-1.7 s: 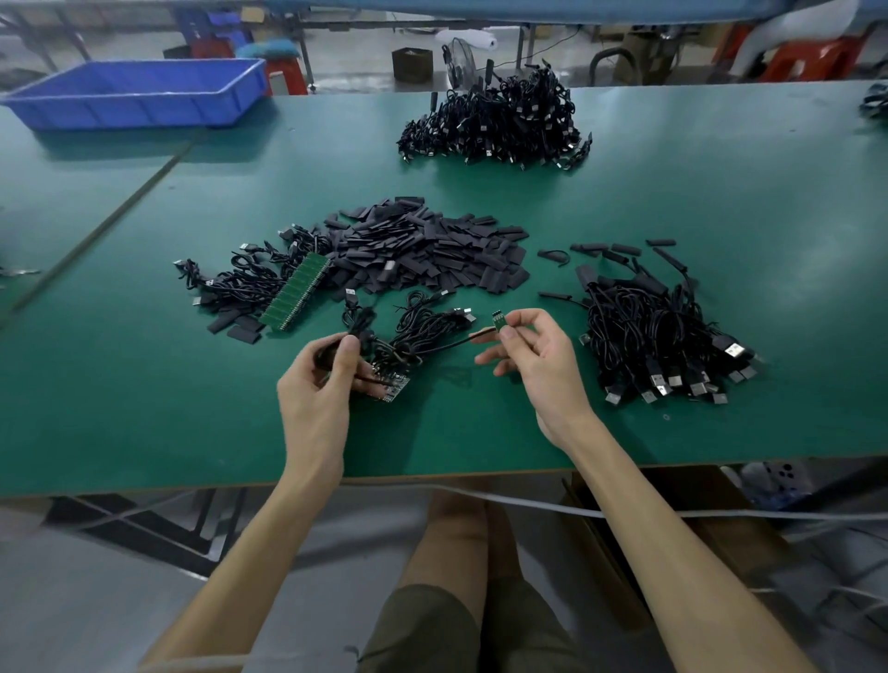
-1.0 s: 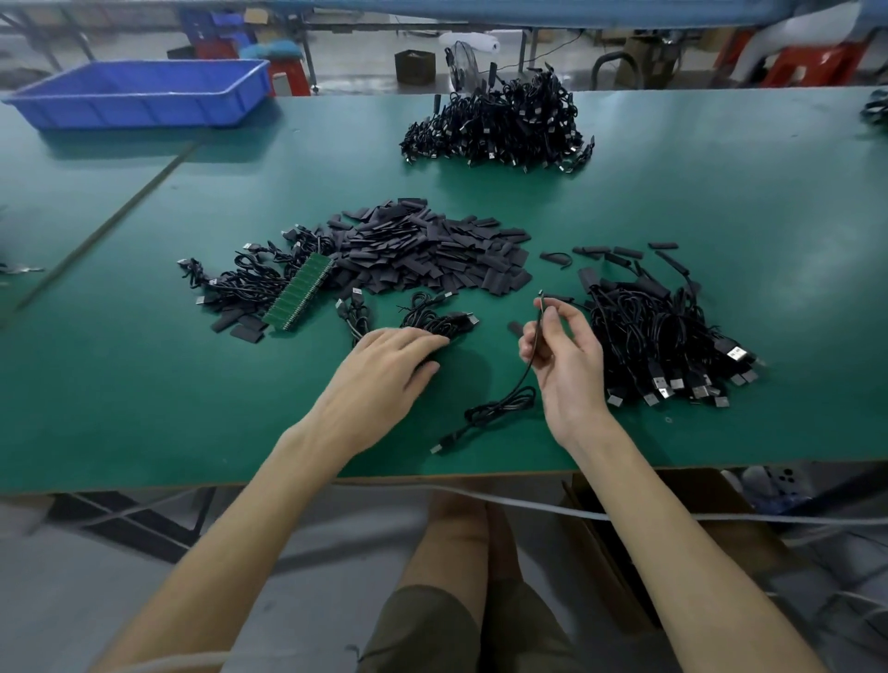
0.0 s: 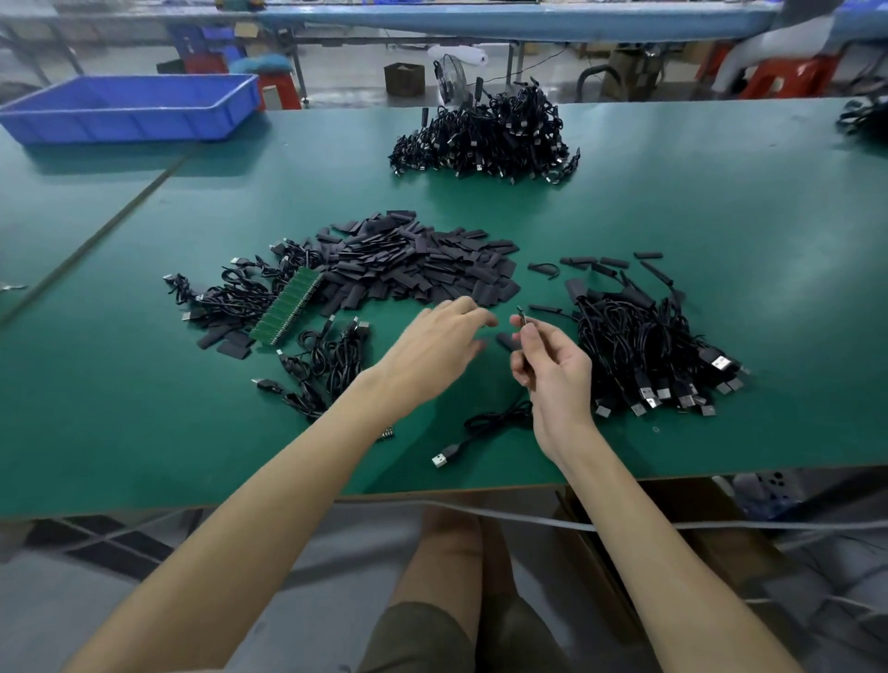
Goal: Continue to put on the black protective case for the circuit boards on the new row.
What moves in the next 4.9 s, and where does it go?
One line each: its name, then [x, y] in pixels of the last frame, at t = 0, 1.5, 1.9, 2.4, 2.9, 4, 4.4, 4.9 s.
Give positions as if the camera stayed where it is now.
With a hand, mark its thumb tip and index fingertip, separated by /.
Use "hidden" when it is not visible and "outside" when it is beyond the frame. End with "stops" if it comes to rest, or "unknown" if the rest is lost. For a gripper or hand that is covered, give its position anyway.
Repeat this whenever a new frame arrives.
black USB cable with small circuit board: [502, 419] [497, 428] [498, 431] [497, 435] stops
black protective sleeve: [506, 341] [452, 346] [453, 352] [452, 353] [450, 352] [452, 360] stops
left hand: [483, 339]/[492, 317] [437, 347]/[450, 345] [430, 353]/[451, 346] [431, 355]/[448, 346] [424, 352]/[445, 345] [439, 355]/[450, 359] [449, 352]/[448, 377] [453, 347]/[465, 385]
right hand: [526, 330]/[512, 326] [475, 360]/[482, 347] [469, 367]/[477, 353] [464, 369]/[473, 360] [464, 367]/[471, 359] [472, 362]/[470, 352] stops

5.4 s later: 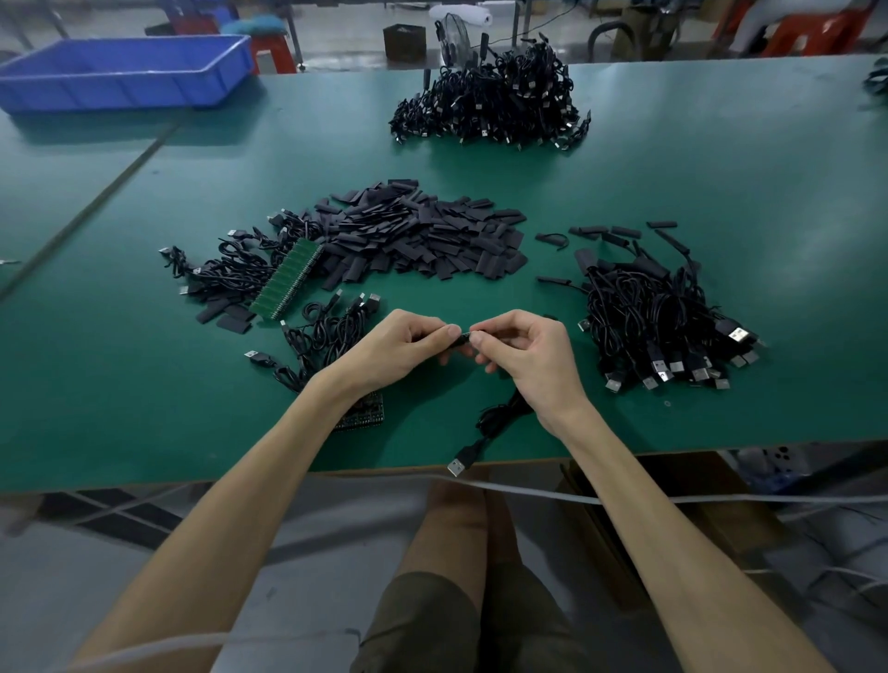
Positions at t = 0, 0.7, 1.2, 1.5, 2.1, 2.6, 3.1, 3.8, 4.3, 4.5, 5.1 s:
left hand: [461, 324]/[473, 355] [459, 323]/[471, 347] [458, 315]/[472, 343] [458, 318]/[472, 342] [455, 324]/[469, 344] [459, 323]/[473, 343] [458, 324]/[471, 346] [453, 312]/[454, 349] [453, 319]/[456, 346] [453, 319]/[455, 345] [446, 315]/[448, 342]
right hand: [473, 338]/[475, 335] [476, 336]/[479, 334] [479, 334]/[481, 330] [480, 334]/[481, 330] [481, 337]/[481, 332] [474, 339]/[476, 335] [471, 342]/[473, 337] [475, 331]/[474, 317] [472, 338]/[474, 326] [472, 337]/[476, 326] [479, 333]/[482, 323]

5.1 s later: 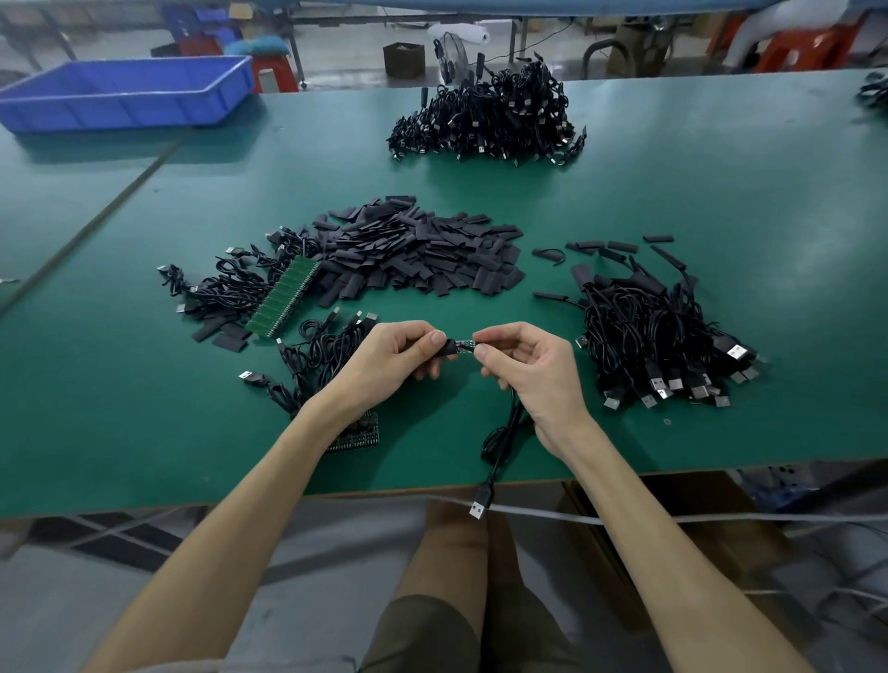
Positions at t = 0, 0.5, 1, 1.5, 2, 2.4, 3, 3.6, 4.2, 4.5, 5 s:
black protective sleeve: [448, 347] [440, 335] [439, 336] [440, 337] [442, 346] [439, 343] [422, 343] [421, 343] [419, 345] [422, 348] [436, 347]
left hand: [442, 333]/[445, 360] [429, 323]/[442, 343] [429, 313]/[449, 348] [432, 320]/[442, 351] [436, 327]/[439, 363] [436, 323]/[424, 357] [449, 340]/[452, 354] [446, 336]/[449, 349] [447, 340]/[449, 350] [450, 344]/[453, 356] [430, 324]/[440, 352]
right hand: [476, 351]/[479, 341] [487, 344]/[489, 336] [485, 341]/[486, 334] [484, 341]/[486, 333] [479, 349]/[482, 343] [470, 359]/[477, 355] [461, 362]/[472, 351] [465, 358]/[469, 349] [450, 352]/[461, 369] [455, 357]/[468, 375] [454, 362]/[466, 374]

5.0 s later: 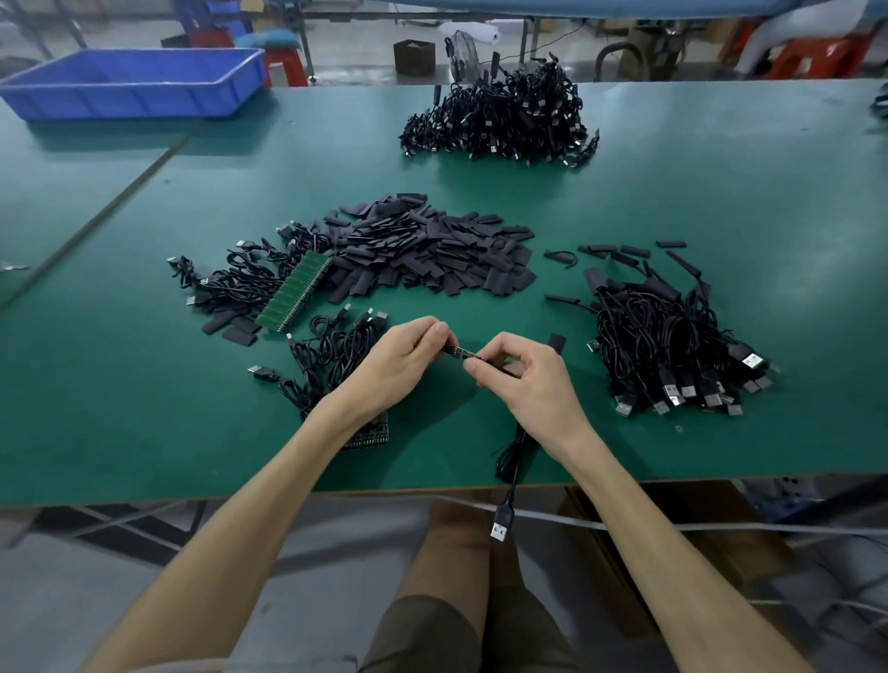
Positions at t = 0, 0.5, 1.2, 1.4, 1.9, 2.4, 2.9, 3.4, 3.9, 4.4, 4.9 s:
left hand: [443, 325]/[452, 353] [455, 334]/[451, 364] [453, 333]/[447, 363] [453, 335]/[449, 363] [450, 326]/[445, 370] [452, 329]/[447, 372] [452, 331]/[456, 358] [453, 335]/[459, 364] [460, 346]/[456, 370] [459, 343]/[450, 366] [464, 358]/[471, 341]
right hand: [466, 364]/[478, 376] [467, 366]/[484, 376] [469, 362]/[484, 375] [473, 360]/[485, 375] [473, 362]/[483, 375] [472, 363]/[484, 377] [474, 365]/[489, 374] [473, 366]/[488, 372] [468, 370]/[484, 377] [467, 363]/[474, 361] [494, 345]/[493, 349]

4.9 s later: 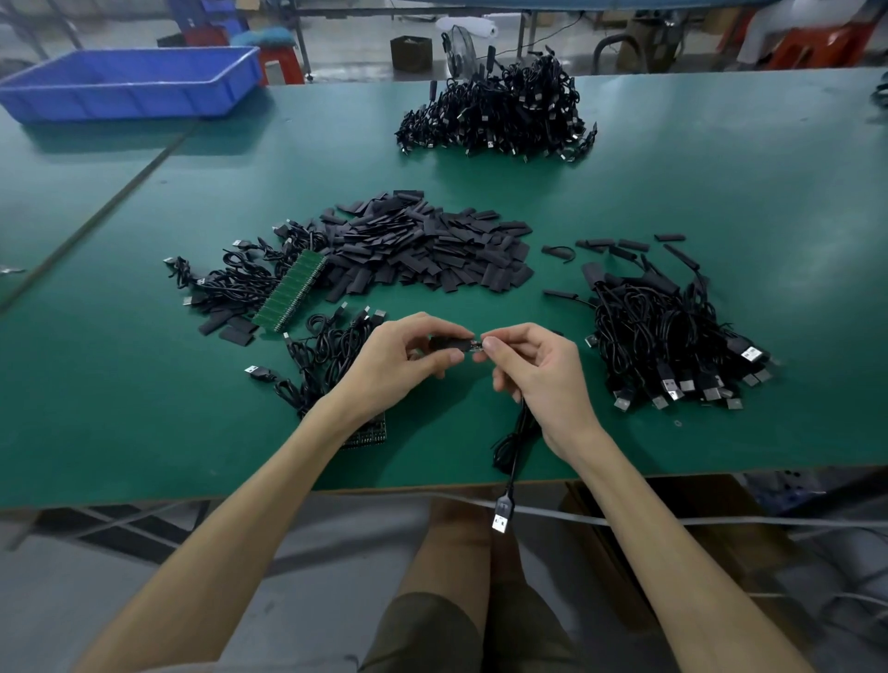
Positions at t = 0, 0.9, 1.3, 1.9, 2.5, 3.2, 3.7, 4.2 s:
black protective sleeve: [450, 344] [447, 354] [448, 352] [446, 359] [445, 351] [464, 348] [468, 352] [468, 356]
left hand: [460, 354]/[467, 337] [459, 361]/[469, 345] [458, 364]/[471, 342] [457, 370]/[470, 355] [450, 358]/[466, 347] [446, 356]/[462, 337] [453, 363]/[471, 335] [457, 364]/[477, 351]
right hand: [489, 340]/[489, 344] [479, 353]/[484, 355] [478, 353]/[481, 353] [472, 361]/[480, 359] [469, 359]/[471, 356] [485, 351]/[483, 347] stops

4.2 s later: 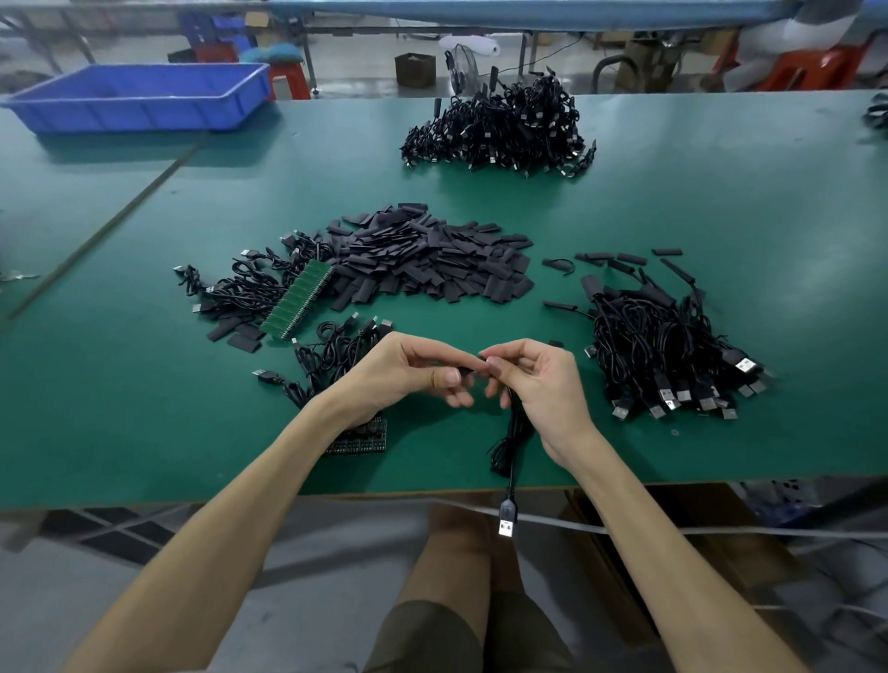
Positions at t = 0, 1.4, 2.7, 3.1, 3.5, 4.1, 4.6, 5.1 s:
black USB cable with small circuit board: [512, 441] [505, 442] [633, 352] [627, 363] hidden hidden hidden hidden
circuit board strip with attached black cables: [329, 365] [329, 365] [329, 365] [329, 365] [329, 365] [339, 358] [387, 352] [393, 352]
black protective sleeve: [472, 366] [460, 342] hidden hidden hidden hidden hidden hidden
left hand: [461, 374]/[480, 361] [437, 335]/[453, 335] [662, 319]/[630, 317] [646, 316]/[617, 317] [391, 281]/[405, 271] [389, 388]/[382, 399] [458, 362]/[448, 374] [444, 376]/[430, 379]
right hand: [490, 363]/[484, 359] [474, 360]/[475, 344] [513, 350]/[501, 351] [505, 357]/[496, 349] [505, 352]/[491, 348] [487, 361]/[478, 357] [462, 384]/[468, 382] [460, 387]/[467, 384]

